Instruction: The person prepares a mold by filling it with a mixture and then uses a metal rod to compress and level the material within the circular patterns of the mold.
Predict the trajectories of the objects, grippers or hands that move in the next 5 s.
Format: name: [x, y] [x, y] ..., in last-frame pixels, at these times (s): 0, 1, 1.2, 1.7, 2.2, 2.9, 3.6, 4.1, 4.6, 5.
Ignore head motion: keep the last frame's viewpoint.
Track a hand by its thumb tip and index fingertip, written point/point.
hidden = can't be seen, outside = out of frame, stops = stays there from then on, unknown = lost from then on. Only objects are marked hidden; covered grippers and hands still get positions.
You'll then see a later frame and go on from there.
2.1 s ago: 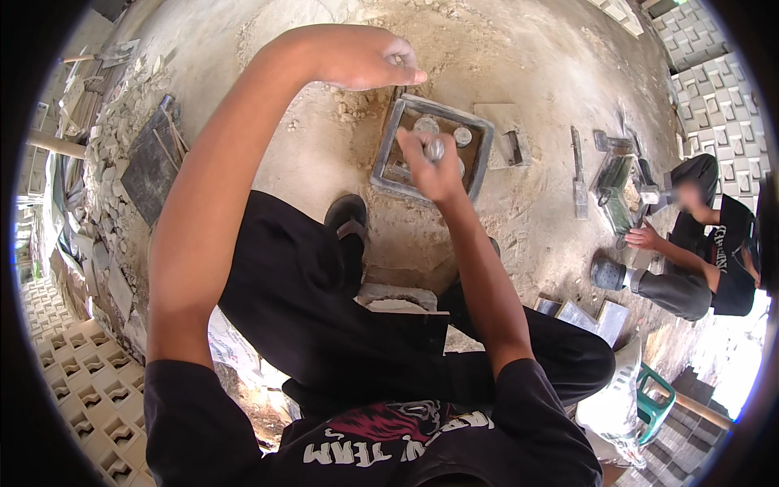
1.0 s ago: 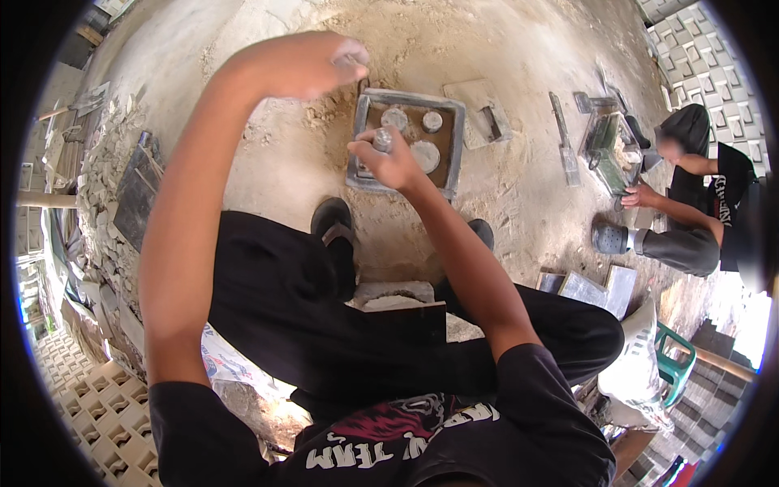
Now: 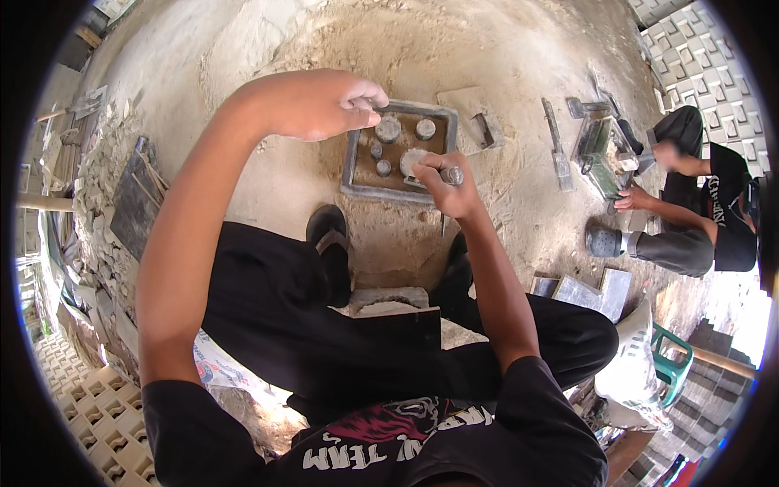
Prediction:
metal tamping rod with a flat head: [443, 177] [456, 169] [453, 168] [454, 170] [483, 170] [472, 154] [474, 140] [473, 120] [462, 113] [480, 101]
left hand: [375, 118]/[378, 106] [386, 124]/[375, 106] [387, 121]/[375, 104] [389, 119]/[374, 103] [388, 120]/[374, 100] [389, 116]/[378, 91] [415, 88]/[413, 75] [415, 99]/[411, 96] [401, 106]/[399, 99] [399, 103]/[389, 97]
right hand: [413, 169]/[417, 174] [444, 155]/[449, 169] [438, 165]/[443, 170] [448, 151]/[452, 165] [539, 125]/[506, 148] [486, 118]/[472, 141] [466, 114]/[457, 140] [472, 91]/[464, 123] [477, 72]/[472, 103] [477, 62]/[471, 93]

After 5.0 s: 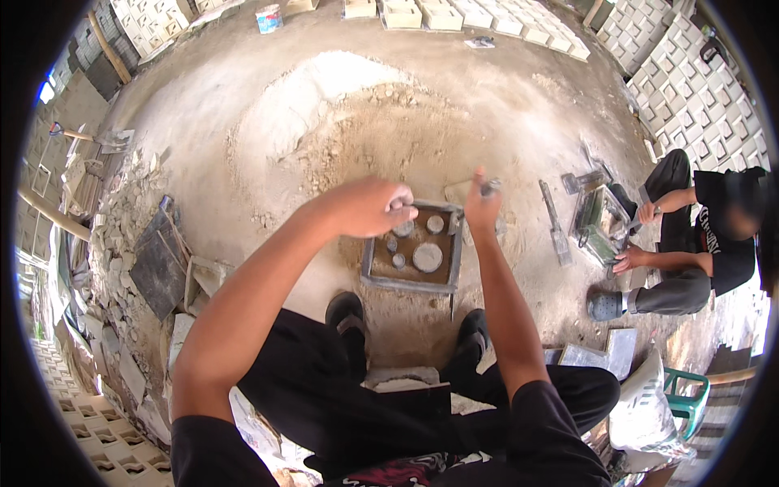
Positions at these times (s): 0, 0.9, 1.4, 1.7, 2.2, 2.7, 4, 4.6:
metal tamping rod with a flat head: [476, 198] [471, 216] [472, 222] [455, 219] [472, 216] [452, 206] [456, 228] [472, 234]
left hand: [408, 215]/[400, 207] [412, 232]/[402, 221] [415, 234]/[405, 223] [414, 227]/[403, 214] [411, 223]/[401, 209] [410, 224]/[400, 211] [411, 231]/[401, 218] [417, 235]/[409, 218]
right hand: [472, 164]/[468, 192] [469, 183]/[463, 206] [484, 184]/[469, 212] [455, 188]/[454, 215] [458, 188]/[454, 215] [436, 184]/[435, 207] [460, 196]/[455, 220] [471, 199]/[468, 223]

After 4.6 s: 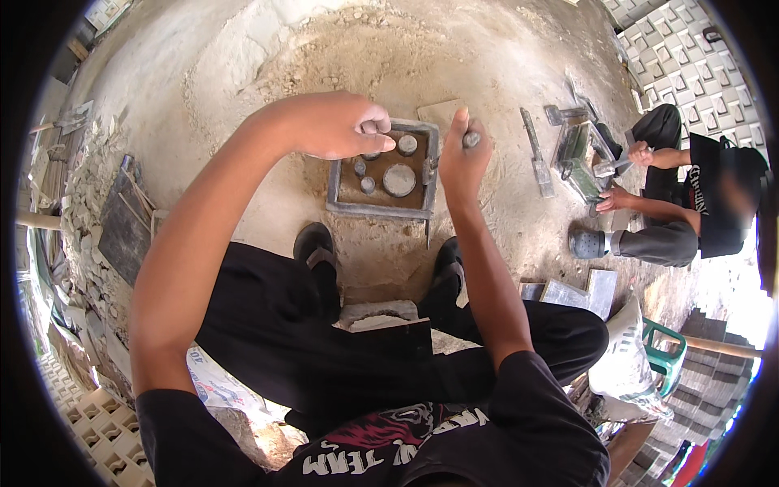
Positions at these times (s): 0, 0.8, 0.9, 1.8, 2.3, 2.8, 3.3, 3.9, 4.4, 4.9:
metal tamping rod with a flat head: [455, 150] [460, 186] [457, 183] [445, 113] [441, 116] [436, 113] [433, 110] [427, 120] [432, 129] [438, 115]
left hand: [392, 144]/[383, 127] [435, 120]/[419, 106] [439, 119]/[423, 106] [436, 92]/[413, 73] [427, 92]/[407, 65] [429, 89]/[407, 67] [427, 86]/[405, 66] [405, 68]/[382, 55] [388, 72]/[368, 56] [402, 78]/[380, 61]
right hand: [456, 111]/[451, 137] [466, 149]/[455, 172] [466, 151]/[454, 173] [452, 53]/[448, 73] [448, 63]/[451, 83] [436, 63]/[438, 86] [422, 63]/[421, 87] [416, 94]/[415, 110] [434, 101]/[435, 115] [440, 86]/[442, 107]

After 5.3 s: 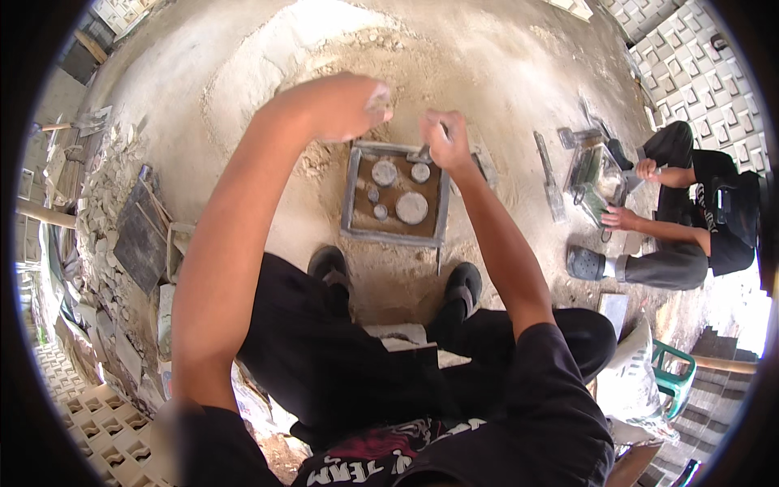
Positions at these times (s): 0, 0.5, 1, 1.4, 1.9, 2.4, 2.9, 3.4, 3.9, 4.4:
metal tamping rod with a flat head: [430, 144] [419, 137] [418, 140] [397, 135] [370, 130] [366, 137] [380, 136] [358, 129] [356, 127] [352, 133]
left hand: [386, 118]/[375, 98] [353, 151]/[338, 149] [359, 188]/[347, 182] [351, 182]/[350, 188] [342, 190]/[345, 205] stops
right hand: [424, 124]/[429, 134] [411, 120]/[420, 133] [403, 127]/[417, 149] [392, 116]/[401, 135] [356, 110]/[368, 133] [364, 115]/[381, 143] [389, 110]/[395, 139] [370, 92]/[374, 118] [371, 83]/[374, 111] [357, 100]/[373, 129]

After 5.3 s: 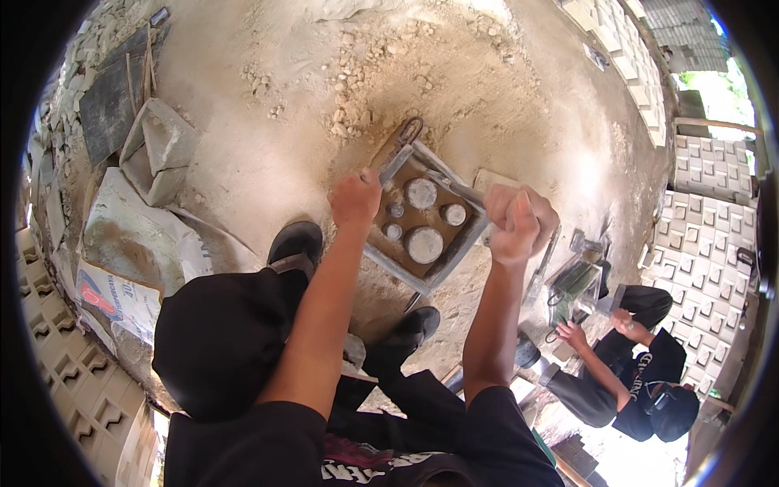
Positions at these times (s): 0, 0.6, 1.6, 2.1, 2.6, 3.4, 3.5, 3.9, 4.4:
metal tamping rod with a flat head: [482, 201] [476, 207] [488, 226] [490, 215] [515, 223] [496, 201] [498, 198] [487, 207] [476, 235]
right hand: [517, 187]/[507, 218] [478, 189]/[476, 215] [485, 211]/[492, 240] [547, 217]/[535, 249] [571, 222]/[547, 246] [553, 183]/[535, 219] [560, 177]/[538, 215] [549, 177]/[518, 205] [524, 216]/[492, 241]

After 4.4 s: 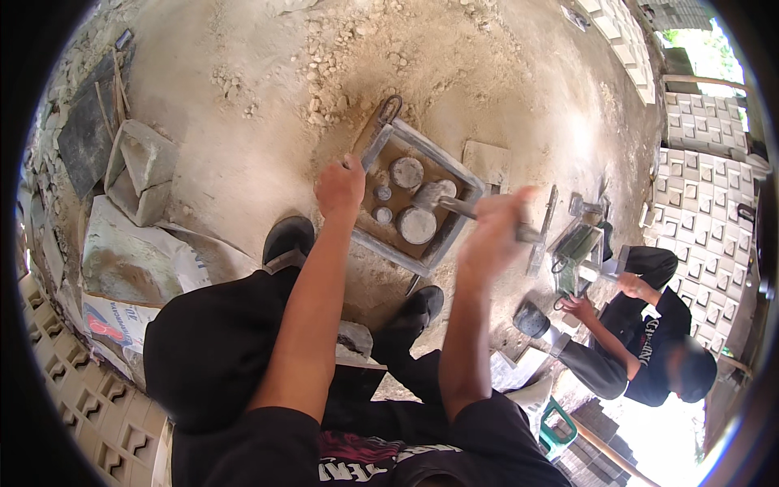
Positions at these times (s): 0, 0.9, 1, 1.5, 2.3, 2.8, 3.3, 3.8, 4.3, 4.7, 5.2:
metal tamping rod with a flat head: [467, 211] [453, 213] [461, 215] [448, 210] [449, 237] [437, 228] [437, 218] [465, 200] [491, 181] [469, 196] [440, 217]
right hand: [516, 186]/[485, 216] [516, 204]/[479, 218] [542, 215]/[499, 225] [522, 205]/[473, 218] [551, 265]/[494, 284] [502, 252]/[469, 266] [506, 247]/[469, 257] [532, 207]/[507, 230] [560, 172]/[540, 195] [519, 185]/[517, 218] [503, 202]/[493, 236]

